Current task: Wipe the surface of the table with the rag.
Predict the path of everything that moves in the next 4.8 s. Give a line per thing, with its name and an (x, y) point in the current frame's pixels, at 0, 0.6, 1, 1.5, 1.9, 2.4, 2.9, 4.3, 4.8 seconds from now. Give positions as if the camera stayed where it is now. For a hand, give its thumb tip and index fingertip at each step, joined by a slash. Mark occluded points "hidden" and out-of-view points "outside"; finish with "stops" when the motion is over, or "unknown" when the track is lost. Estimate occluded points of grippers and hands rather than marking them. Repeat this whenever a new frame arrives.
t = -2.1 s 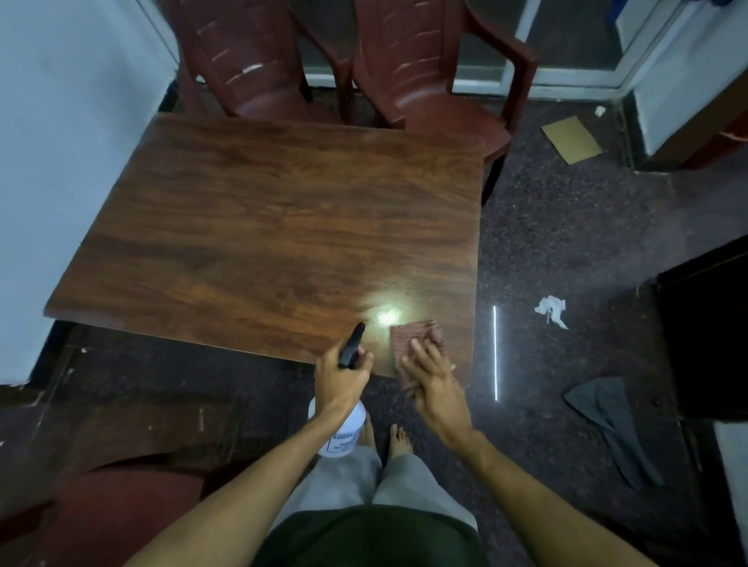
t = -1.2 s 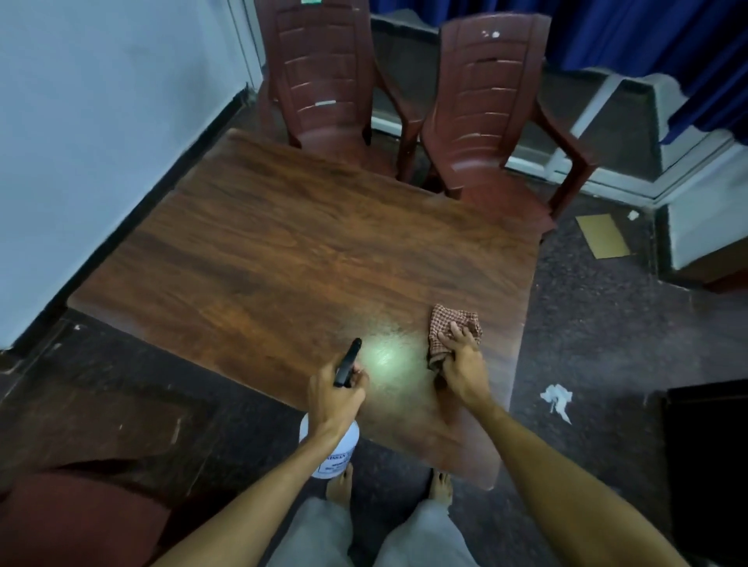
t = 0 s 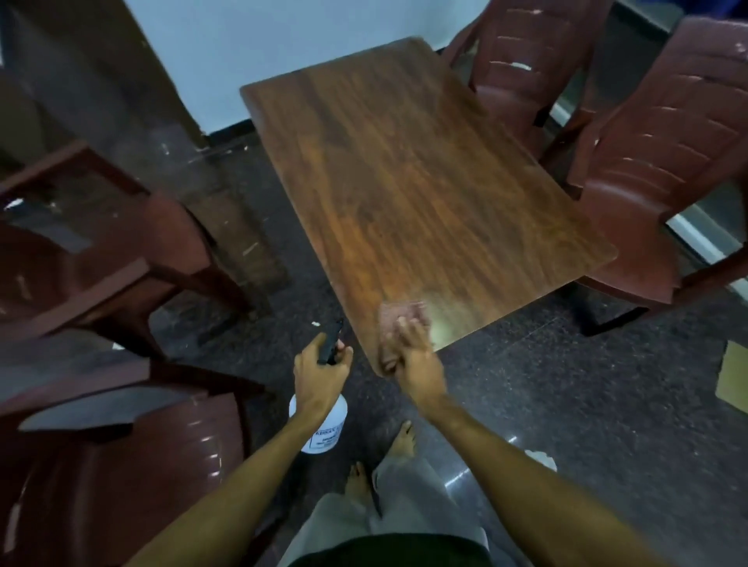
white spray bottle with black nozzle: (321, 416) (353, 436) (473, 373) (550, 334) (525, 319) (394, 320) (297, 307) (454, 236) (488, 204)
red-and-white checkered rag: (403, 331) (468, 306) (546, 263) (601, 240) (565, 222) (421, 238) (333, 253) hidden (535, 167)
left hand: (347, 351)/(342, 356) (375, 367)/(372, 374) (484, 314)/(486, 316) (555, 284)/(560, 282) (527, 265)/(529, 265) (389, 263)/(388, 265) (298, 253)/(295, 256) (456, 192)/(454, 191) (491, 165)/(492, 164)
right hand: (401, 365)/(386, 337) (466, 335)/(453, 309) (544, 291)/(531, 267) (601, 270)/(586, 246) (560, 248)/(548, 231) (434, 259)/(413, 245) (348, 282)/(324, 263) unknown

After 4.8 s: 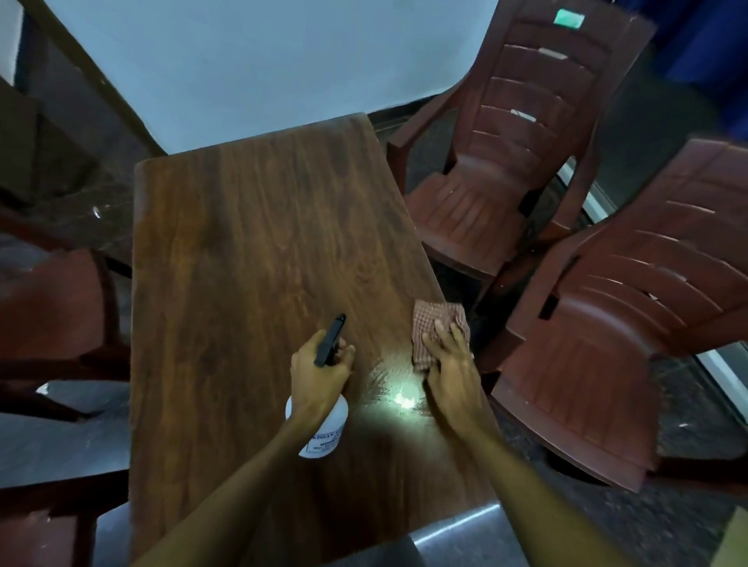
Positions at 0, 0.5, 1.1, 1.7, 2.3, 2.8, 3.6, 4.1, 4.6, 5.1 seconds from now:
white spray bottle with black nozzle: (320, 416) (313, 392) (173, 428) (20, 419) (38, 325) (52, 245) (92, 196) (123, 171) (179, 141) (218, 131)
red-and-white checkered rag: (438, 332) (422, 287) (301, 299) (173, 347) (128, 249) (131, 180) (240, 152) (230, 145) (321, 121) (360, 124)
left hand: (348, 349)/(345, 352) (337, 325)/(333, 328) (200, 352)/(192, 358) (66, 350)/(53, 355) (79, 275)/(69, 276) (89, 204)/(81, 204) (134, 161)/(127, 161) (167, 140)/(159, 136) (223, 115)/(217, 112) (262, 113)/(257, 109)
right hand: (435, 367)/(426, 335) (417, 315)/(413, 287) (300, 333)/(286, 309) (167, 389)/(160, 355) (125, 283)/(117, 258) (127, 204)/(123, 182) (230, 170)/(234, 148) (227, 167)/(223, 141) (308, 133)/(317, 114) (343, 134)/(358, 118)

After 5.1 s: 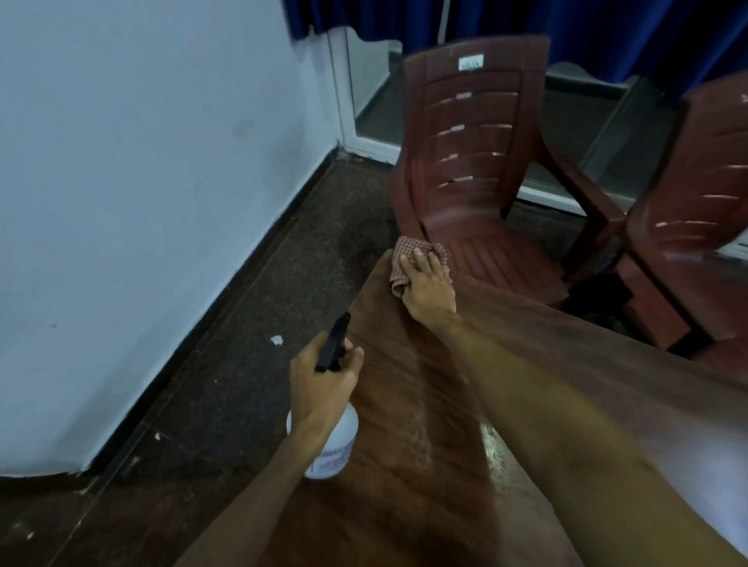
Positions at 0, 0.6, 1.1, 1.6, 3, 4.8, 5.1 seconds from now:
white spray bottle with black nozzle: (326, 430) (352, 473) outside outside outside hidden hidden
red-and-white checkered rag: (417, 264) (475, 370) (613, 463) outside outside outside outside
left hand: (356, 350)/(352, 353) (401, 383)/(395, 391) (515, 510)/(512, 523) outside outside outside unknown
right hand: (407, 288)/(403, 259) (474, 417)/(461, 371) (600, 522)/(571, 462) outside outside/(712, 488) outside outside

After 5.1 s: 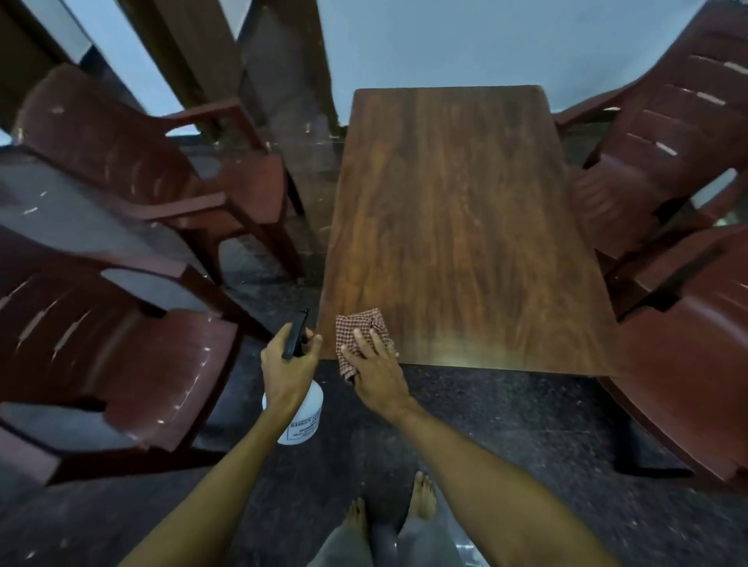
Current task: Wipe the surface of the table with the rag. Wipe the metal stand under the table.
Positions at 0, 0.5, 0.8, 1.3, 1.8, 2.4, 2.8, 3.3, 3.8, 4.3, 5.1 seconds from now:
white spray bottle with black nozzle: (296, 404) (242, 438) (242, 425) (307, 444) (436, 445) (452, 449) (433, 411) (448, 385) (454, 370) (445, 368) (452, 373)
red-and-white checkered rag: (362, 339) (317, 338) (323, 314) (488, 352) (586, 354) (543, 416) (500, 368) (517, 354) (520, 338) (501, 318) (521, 342)
left hand: (318, 337)/(314, 343) (263, 368)/(258, 375) (264, 358)/(259, 367) (340, 378)/(335, 385) (469, 388)/(468, 390) (474, 408)/(473, 410) (453, 381)/(450, 383) (472, 359)/(466, 364) (480, 345)/(472, 347) (467, 343)/(463, 345) (476, 351)/(472, 354)
right hand: (355, 378)/(345, 346) (327, 367)/(308, 338) (320, 344)/(309, 316) (480, 385)/(475, 351) (584, 399)/(571, 359) (551, 439)/(540, 407) (507, 382)/(502, 362) (524, 365)/(523, 354) (526, 350)/(526, 332) (499, 326)/(501, 312) (527, 354)/(524, 336)

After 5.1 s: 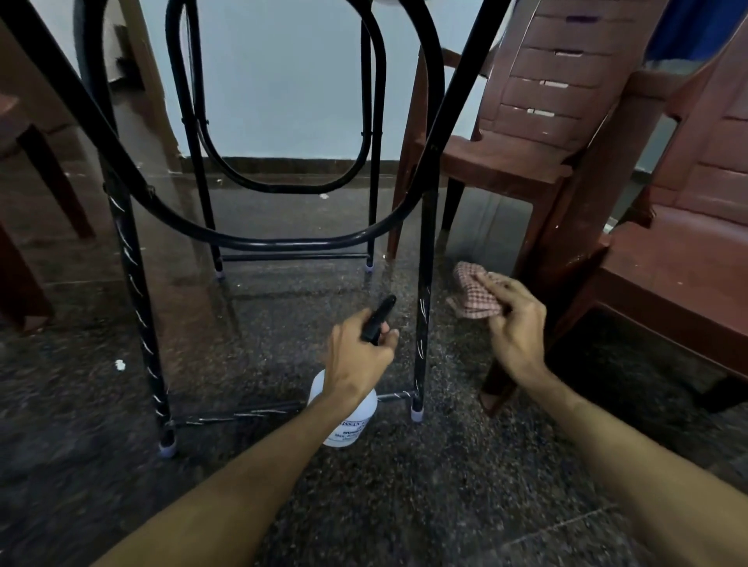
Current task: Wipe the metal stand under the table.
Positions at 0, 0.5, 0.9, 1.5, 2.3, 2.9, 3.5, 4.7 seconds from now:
white spray bottle with black nozzle: (346, 400) (337, 447) (324, 437) (326, 457) (321, 495) (299, 498) (258, 536) outside
red-and-white checkered rag: (477, 292) (463, 276) (420, 313) (425, 386) (417, 385) (378, 399) (396, 389) (234, 421)
left hand: (391, 331)/(384, 337) (395, 380)/(381, 387) (376, 373)/(362, 379) (375, 395)/(364, 401) (381, 437)/(365, 439) (351, 439)/(339, 440) (307, 450)/(296, 460) (139, 478)/(137, 488)
right hand: (496, 317)/(481, 277) (486, 305)/(472, 258) (425, 328)/(417, 300) (437, 402)/(419, 375) (427, 404)/(415, 380) (382, 424)/(377, 387) (409, 406)/(406, 378) (260, 431)/(236, 417)

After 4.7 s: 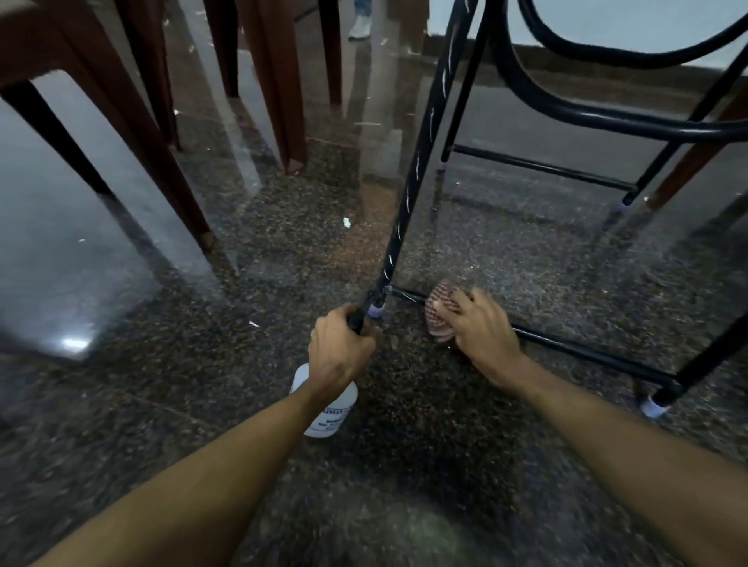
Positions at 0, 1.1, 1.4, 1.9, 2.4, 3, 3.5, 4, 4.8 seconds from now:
white spray bottle with black nozzle: (327, 393) (314, 403) (301, 389) (301, 373) (336, 262) (334, 219) (327, 282) (305, 325) (305, 365)
red-and-white checkered rag: (444, 312) (388, 280) (388, 298) (399, 274) (506, 121) (451, 34) (433, 62) (396, 226) (397, 202)
left hand: (367, 322)/(368, 329) (360, 334)/(348, 339) (340, 321)/(330, 327) (338, 301)/(330, 306) (409, 163)/(389, 174) (393, 119)/(379, 118) (374, 202)/(366, 202) (346, 256)/(339, 256) (338, 300)/(338, 300)
right hand: (465, 334)/(446, 309) (399, 283)/(395, 278) (410, 309)/(390, 287) (418, 296)/(402, 273) (543, 156)/(525, 84) (476, 110)/(454, 33) (460, 112)/(436, 53) (422, 242)/(392, 221) (411, 236)/(388, 210)

